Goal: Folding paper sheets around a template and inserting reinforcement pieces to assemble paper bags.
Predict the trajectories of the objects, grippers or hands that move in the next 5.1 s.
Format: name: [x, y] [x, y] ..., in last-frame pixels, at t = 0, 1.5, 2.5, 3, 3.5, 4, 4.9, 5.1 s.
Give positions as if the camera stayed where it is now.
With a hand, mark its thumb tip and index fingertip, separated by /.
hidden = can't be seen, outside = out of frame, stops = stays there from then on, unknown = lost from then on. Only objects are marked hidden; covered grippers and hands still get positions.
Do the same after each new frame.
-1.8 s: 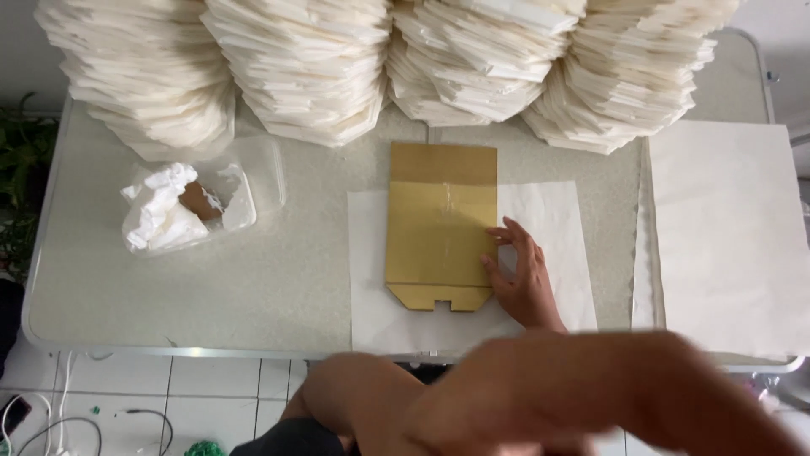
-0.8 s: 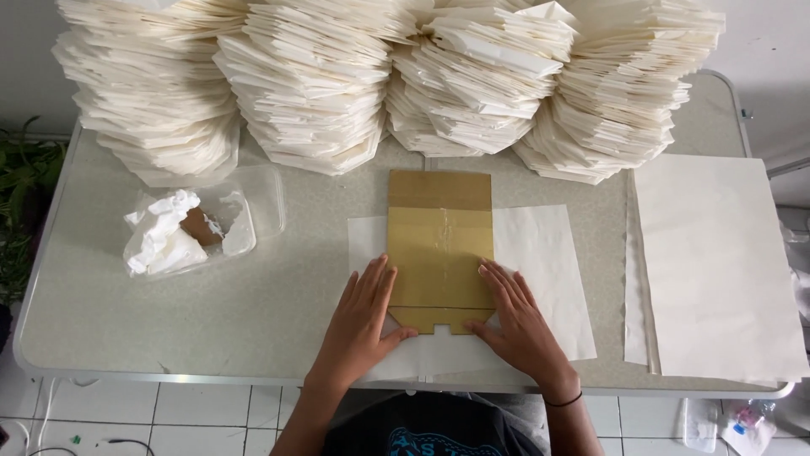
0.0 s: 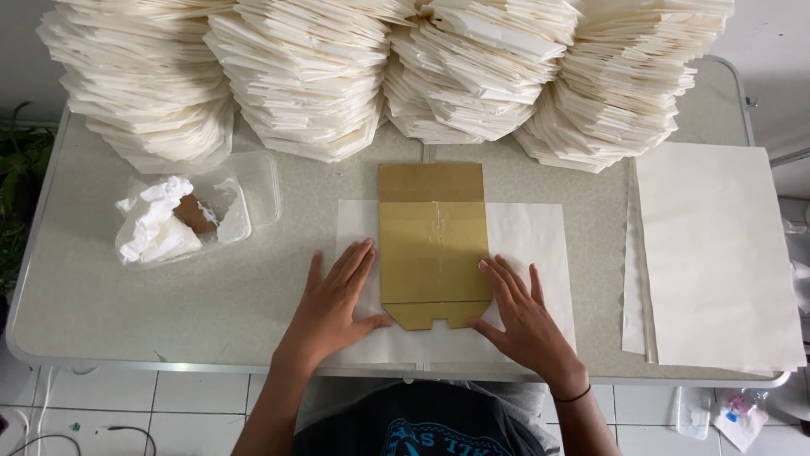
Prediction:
gold cardboard template: [434, 246] [433, 236] [429, 225] [429, 226] [429, 225] [432, 228] stops
white paper sheet: [452, 281] [432, 263] stops
left hand: [398, 325]/[374, 253] [410, 316]/[378, 244] [409, 305]/[375, 243] [406, 302]/[374, 242] [408, 310]/[374, 242] stops
right hand: [462, 326]/[476, 263] [440, 316]/[470, 245] [442, 312]/[484, 239] [440, 313]/[481, 242] [441, 312]/[481, 243] [444, 319]/[483, 253] stops

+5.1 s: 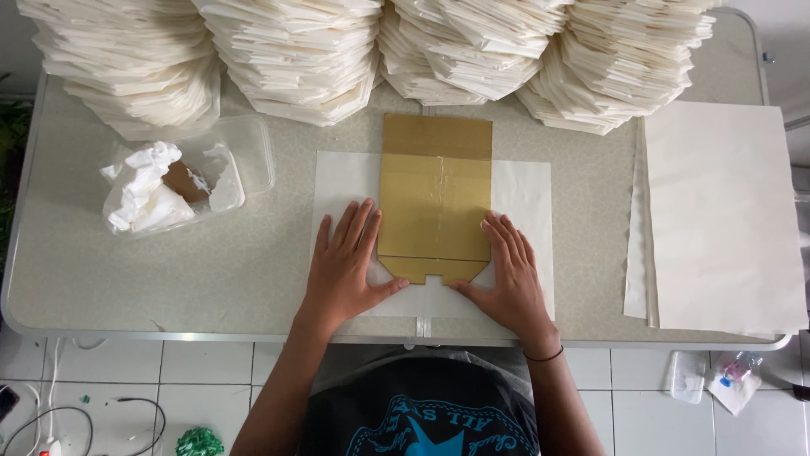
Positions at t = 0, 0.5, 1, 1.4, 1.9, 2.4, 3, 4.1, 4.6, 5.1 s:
gold cardboard template: [435, 198] [439, 213] [449, 211] [436, 209] [424, 203] [437, 211] stops
white paper sheet: [433, 236] [429, 240] [432, 239] [432, 240] [432, 235] [432, 236] [432, 236] [431, 238] [440, 238] [461, 236]
left hand: [409, 284]/[379, 213] [408, 285]/[378, 215] [406, 285]/[379, 216] [405, 284]/[378, 216] [406, 283]/[379, 217] [407, 285]/[377, 214] [405, 277]/[378, 217] [356, 250]/[309, 222] [330, 235]/[341, 218] [398, 228]/[395, 188]
right hand: [445, 288]/[482, 223] [446, 287]/[481, 223] [447, 286]/[478, 224] [444, 286]/[477, 224] [445, 286]/[480, 223] [462, 277]/[500, 216] [452, 284]/[486, 218] [471, 274]/[494, 230] [460, 279]/[472, 235] [459, 278]/[470, 234]

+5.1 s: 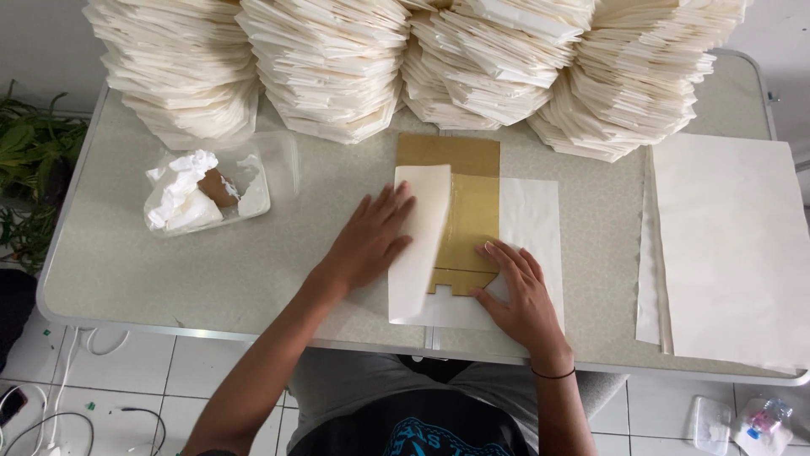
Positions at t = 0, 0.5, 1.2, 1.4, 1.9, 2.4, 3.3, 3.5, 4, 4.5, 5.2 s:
white paper sheet: [473, 250] [473, 251] [477, 249] [478, 249] [478, 250] [478, 250] [479, 250] [476, 250] [476, 251] [447, 247] [449, 248]
left hand: [413, 238]/[412, 201] [433, 271]/[432, 212] [436, 271]/[437, 210] [437, 269]/[436, 207] [416, 252]/[419, 189] [382, 345]/[414, 276] [432, 245]/[443, 209] stops
right hand: [471, 291]/[482, 248] [470, 292]/[482, 245] [435, 219]/[443, 172] [433, 220]/[445, 171] [435, 222]/[448, 171] [435, 223]/[447, 172] [445, 221]/[464, 164] [487, 199]/[522, 145] [555, 243]/[600, 222] [541, 228]/[551, 196] [448, 212]/[464, 169]

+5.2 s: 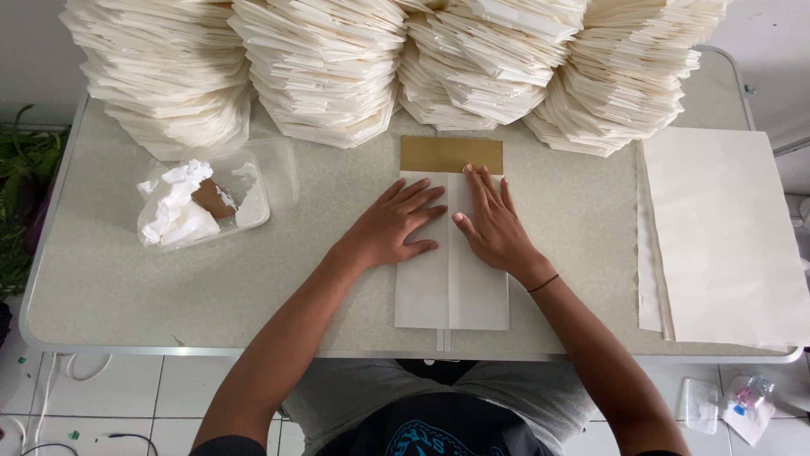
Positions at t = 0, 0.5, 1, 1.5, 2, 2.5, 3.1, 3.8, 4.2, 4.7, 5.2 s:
left hand: [437, 248]/[446, 211] [437, 248]/[451, 217] [437, 248]/[453, 218] [437, 248]/[453, 223] [438, 247]/[453, 222] [436, 246]/[451, 222] [434, 247]/[452, 222] [409, 292]/[410, 263] [274, 403]/[296, 396] [287, 445]/[297, 440] [248, 372]/[240, 370]
right hand: [451, 215]/[463, 171] [444, 217]/[454, 172] [454, 223]/[461, 176] [445, 239]/[455, 179] [480, 238]/[502, 180] [487, 313]/[506, 252] [516, 367]/[512, 324] [447, 231]/[448, 180] [450, 223]/[451, 173] [449, 230]/[448, 180] [445, 229]/[443, 182]

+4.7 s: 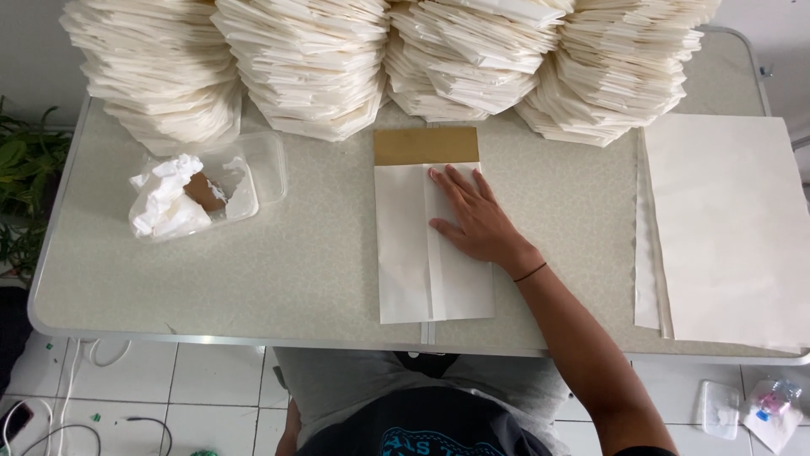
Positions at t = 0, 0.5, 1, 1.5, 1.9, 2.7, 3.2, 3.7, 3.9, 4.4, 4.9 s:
white paper sheet: [433, 241] [429, 244] [425, 246] [420, 247] [420, 246] [420, 244] [443, 242] [454, 243] [456, 241] [472, 243] [473, 240]
left hand: [286, 435]/[296, 431] [243, 364]/[235, 362] [398, 285]/[395, 254] [405, 272]/[406, 248] [406, 242]/[408, 219] [414, 231]/[408, 206] [412, 229]/[404, 207] [413, 230]/[410, 204] [417, 229]/[417, 201] [428, 223]/[428, 199] [426, 215]/[431, 199]
right hand: [431, 225]/[430, 174] [427, 224]/[426, 177] [417, 231]/[417, 182] [412, 231]/[414, 179] [413, 230]/[419, 178] [423, 288]/[427, 197] [519, 291]/[544, 276] [454, 306]/[465, 264] [458, 305]/[470, 259] [362, 269]/[356, 215] [236, 178]/[254, 149]

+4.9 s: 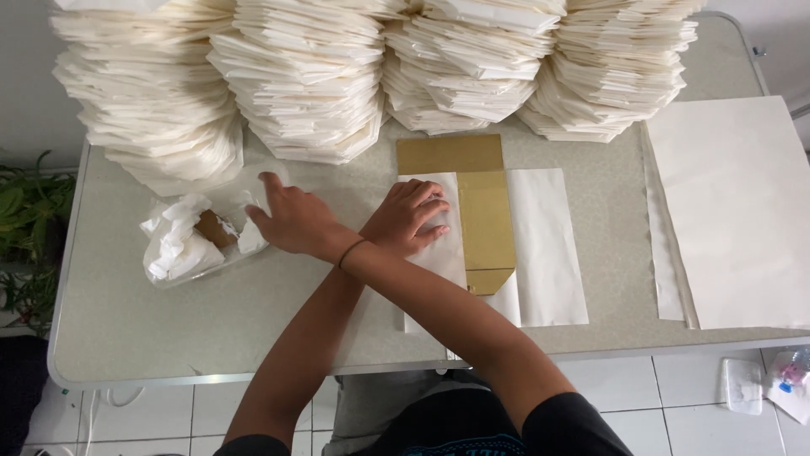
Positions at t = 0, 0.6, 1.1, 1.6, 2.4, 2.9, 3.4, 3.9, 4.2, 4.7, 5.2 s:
white paper sheet: [491, 250] [490, 254] [483, 254] [473, 250] [469, 246] [488, 251] stops
clear plastic tub of glue: [206, 237] [319, 238] [606, 209] [625, 201] [624, 201] [620, 197] [620, 197] [623, 190] [628, 181] stops
left hand: [441, 229]/[444, 212] [442, 230]/[445, 213] [440, 231]/[447, 214] [425, 226]/[431, 211] [428, 227]/[431, 212] [444, 246]/[452, 216] [450, 253]/[456, 215] [446, 255]/[454, 215] [442, 255]/[450, 215] [443, 257]/[434, 199] [446, 262]/[443, 198]
right hand: [250, 213]/[263, 182] [379, 236]/[369, 198] [670, 264]/[685, 226] [658, 274]/[705, 262] [588, 248]/[607, 227] [587, 245]/[605, 228] [591, 244]/[619, 219] [593, 235]/[611, 219] [644, 224]/[632, 201] [491, 216]/[476, 188] [464, 193]/[454, 181]

